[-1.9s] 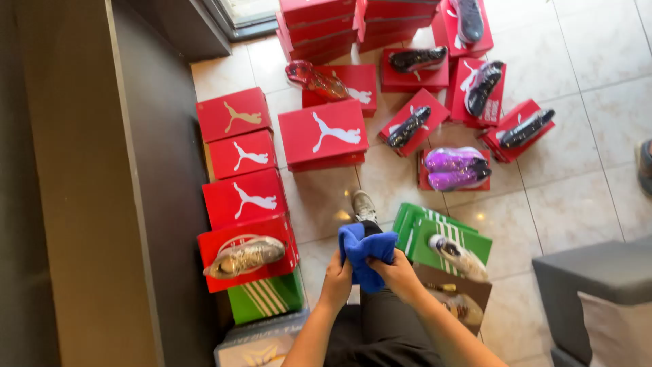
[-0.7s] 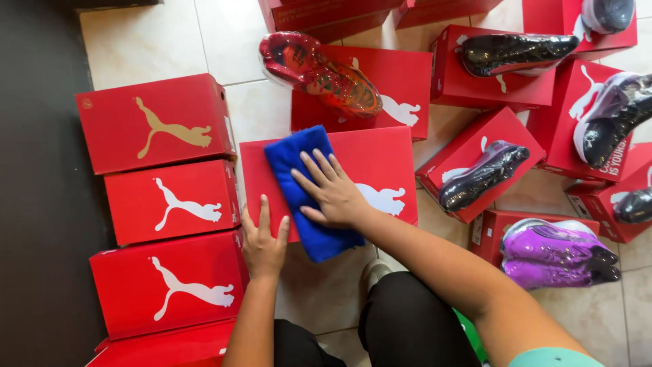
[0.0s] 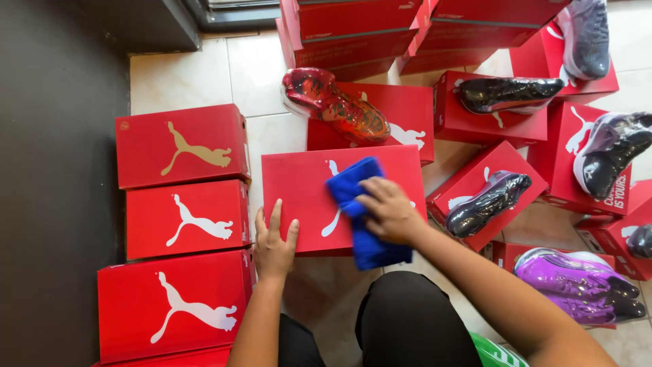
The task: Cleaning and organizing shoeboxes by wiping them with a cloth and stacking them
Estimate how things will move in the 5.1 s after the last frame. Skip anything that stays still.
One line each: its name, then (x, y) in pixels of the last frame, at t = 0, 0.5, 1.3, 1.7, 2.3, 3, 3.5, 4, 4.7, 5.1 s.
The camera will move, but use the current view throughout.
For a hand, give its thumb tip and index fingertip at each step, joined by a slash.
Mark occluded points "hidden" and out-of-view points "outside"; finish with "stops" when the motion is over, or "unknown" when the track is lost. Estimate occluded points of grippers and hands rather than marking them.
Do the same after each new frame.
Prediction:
blue cleaning cloth: (369, 212) (337, 225) (371, 206) (349, 190) (354, 184) (348, 191) (420, 199) (510, 175) outside (260, 301)
large red Puma shoebox: (343, 199) (343, 199) (343, 199) (343, 199) (343, 199) (343, 199) (356, 187) (363, 190) (309, 232) (297, 244)
left hand: (295, 221)/(279, 200) (287, 219)/(269, 197) (276, 213)/(270, 193) (273, 211)/(265, 192) (271, 212)/(261, 193) (273, 211)/(263, 193) (281, 210)/(267, 191) (278, 249)/(258, 220) (183, 293)/(206, 252) (211, 308)/(189, 303)
right hand: (366, 220)/(358, 197) (332, 240)/(318, 206) (365, 221)/(352, 185) (340, 197)/(334, 160) (354, 187)/(342, 155) (343, 199)/(330, 165) (440, 174)/(448, 168) (493, 182)/(488, 178) (330, 339)/(311, 317) (247, 294)/(225, 264)

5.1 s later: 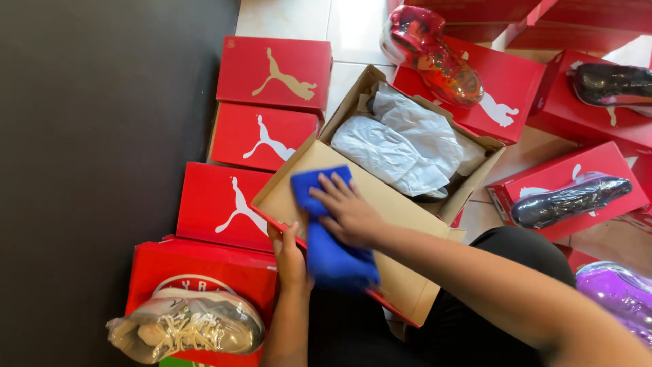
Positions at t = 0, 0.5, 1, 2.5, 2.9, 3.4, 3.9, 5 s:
blue cleaning cloth: (333, 229) (367, 217) (386, 246) (419, 185) (431, 189) (486, 153) hidden (500, 221)
large red Puma shoebox: (377, 189) (376, 195) (386, 191) (386, 190) (383, 189) (391, 171) (435, 161) (440, 161)
left hand: (292, 223)/(273, 216) (294, 227)/(276, 218) (300, 225)/(293, 210) (305, 218)/(293, 202) (305, 217)/(293, 204) (341, 188)/(288, 170) (397, 144)/(365, 110) (404, 166)/(364, 127)
right hand: (323, 220)/(310, 190) (360, 205)/(346, 178) (377, 249)/(355, 221) (384, 154)/(387, 158) (406, 151)/(405, 148) (500, 102)/(500, 102) unknown

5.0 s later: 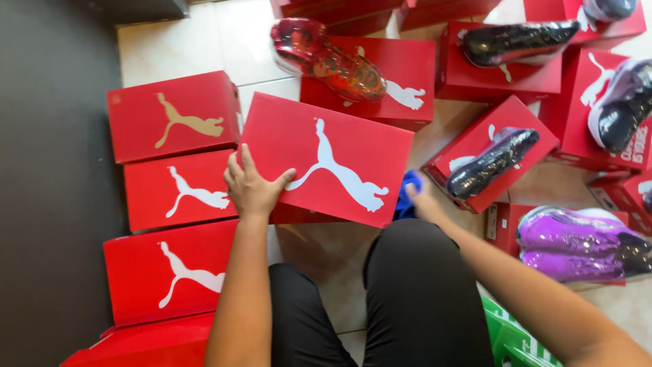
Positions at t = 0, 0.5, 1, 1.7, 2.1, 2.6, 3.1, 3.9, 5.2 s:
blue cleaning cloth: (407, 195) (393, 121) (264, 98) (217, 157) (244, 133) (212, 220) (240, 220) (142, 305) (8, 342)
large red Puma shoebox: (326, 159) (320, 161) (320, 165) (325, 159) (321, 174) (321, 187) (335, 190) (252, 237) (82, 275)
left hand: (296, 173)/(245, 145) (290, 180)/(240, 154) (290, 184)/(239, 153) (214, 155)/(187, 139) (245, 120)/(239, 109) (218, 198)/(229, 202) (234, 195)/(246, 198) (136, 275)/(146, 264) outside
right hand: (403, 183)/(409, 166) (371, 118)/(373, 117) (254, 102)/(252, 92) (311, 167)/(306, 119) (322, 194)/(306, 142) (357, 157)/(361, 116) (390, 191)/(400, 176) (322, 225)/(329, 212) (146, 252)/(178, 228)

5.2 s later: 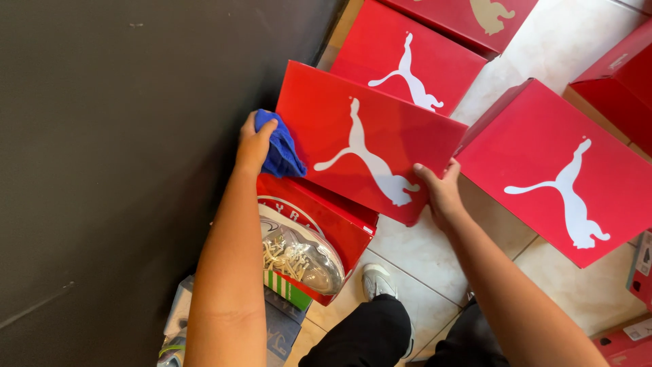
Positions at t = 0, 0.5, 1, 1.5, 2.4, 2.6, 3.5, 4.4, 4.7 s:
blue cleaning cloth: (280, 146) (342, 201) (481, 287) (615, 263) (607, 259) (541, 253) (597, 257) (571, 255) (545, 229)
large red Puma shoebox: (367, 143) (339, 144) (359, 189) stops
red Puma shoebox: (555, 171) (555, 171) (555, 171) (555, 171) (570, 245) (574, 248) (572, 257) stops
left hand: (277, 121)/(269, 113) (337, 180)/(329, 165) (507, 255)/(521, 246) (483, 210)/(462, 177) (497, 220)/(486, 185) (496, 220)/(488, 186) (502, 228)/(497, 194) (497, 227)/(490, 192) (496, 223)/(492, 189)
right hand: (419, 163)/(443, 158) (374, 169)/(410, 160) (491, 274)/(487, 243) (598, 291)/(623, 298) (572, 245)/(611, 229) (519, 261)/(536, 235) (564, 240)/(607, 228) (545, 250)/(566, 232) (526, 221)/(549, 201)

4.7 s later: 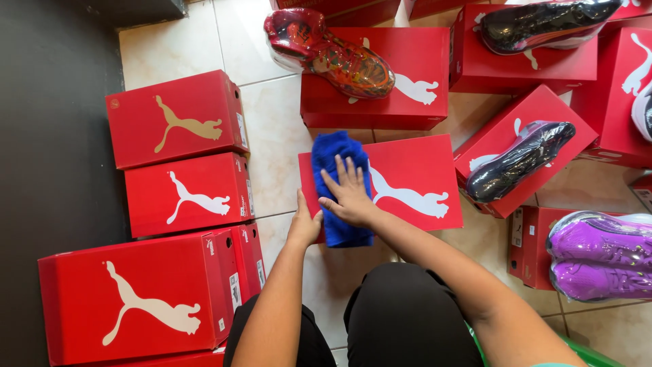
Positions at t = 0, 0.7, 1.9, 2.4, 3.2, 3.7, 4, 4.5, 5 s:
blue cleaning cloth: (342, 189) (311, 196) (384, 200) (397, 201) (412, 187) (405, 194) (412, 204) (439, 206) (436, 234)
left hand: (319, 211)/(298, 190) (339, 205)/(322, 184) (339, 209)/(331, 185) (339, 209)/(330, 186) (338, 206)/(333, 183) (340, 205)/(334, 182) (344, 207)/(338, 181) (360, 220)/(351, 183) (357, 219)/(348, 183)
right hand: (324, 195)/(326, 169) (394, 191)/(400, 166) (369, 226)/(365, 197) (379, 225)/(377, 194) (399, 206)/(391, 171) (397, 213)/(384, 186) (408, 221)/(402, 201) (458, 174)/(446, 177) (451, 211)/(446, 206)

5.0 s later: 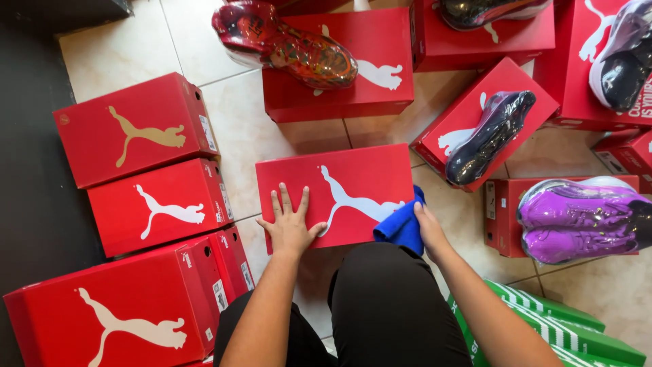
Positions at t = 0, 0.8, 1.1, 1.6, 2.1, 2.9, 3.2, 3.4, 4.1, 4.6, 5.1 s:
blue cleaning cloth: (403, 226) (321, 177) (342, 177) (254, 168) (261, 219) (241, 218) (288, 226) (247, 199) (292, 222) (260, 151) (261, 174)
red Puma shoebox: (336, 198) (336, 198) (336, 198) (336, 198) (339, 191) (327, 171) (310, 180) (307, 173) (311, 176) (327, 167) (334, 166)
left hand: (323, 224)/(307, 189) (319, 230)/(302, 194) (319, 231)/(303, 197) (245, 183)/(230, 174) (260, 196)/(259, 200) (228, 209)/(227, 210) (278, 211)/(275, 210) (240, 192)/(236, 188) (282, 216)/(283, 210) (271, 167)/(252, 153) (273, 182)/(262, 171)
right hand: (414, 201)/(410, 195) (293, 157)/(301, 161) (314, 155)/(325, 160) (262, 159)/(248, 153) (361, 195)/(386, 158) (361, 184)/(386, 154) (350, 171)/(354, 142) (350, 172)/(356, 142) (350, 171)/(355, 140) (384, 192)/(419, 169) (374, 189)/(386, 178)

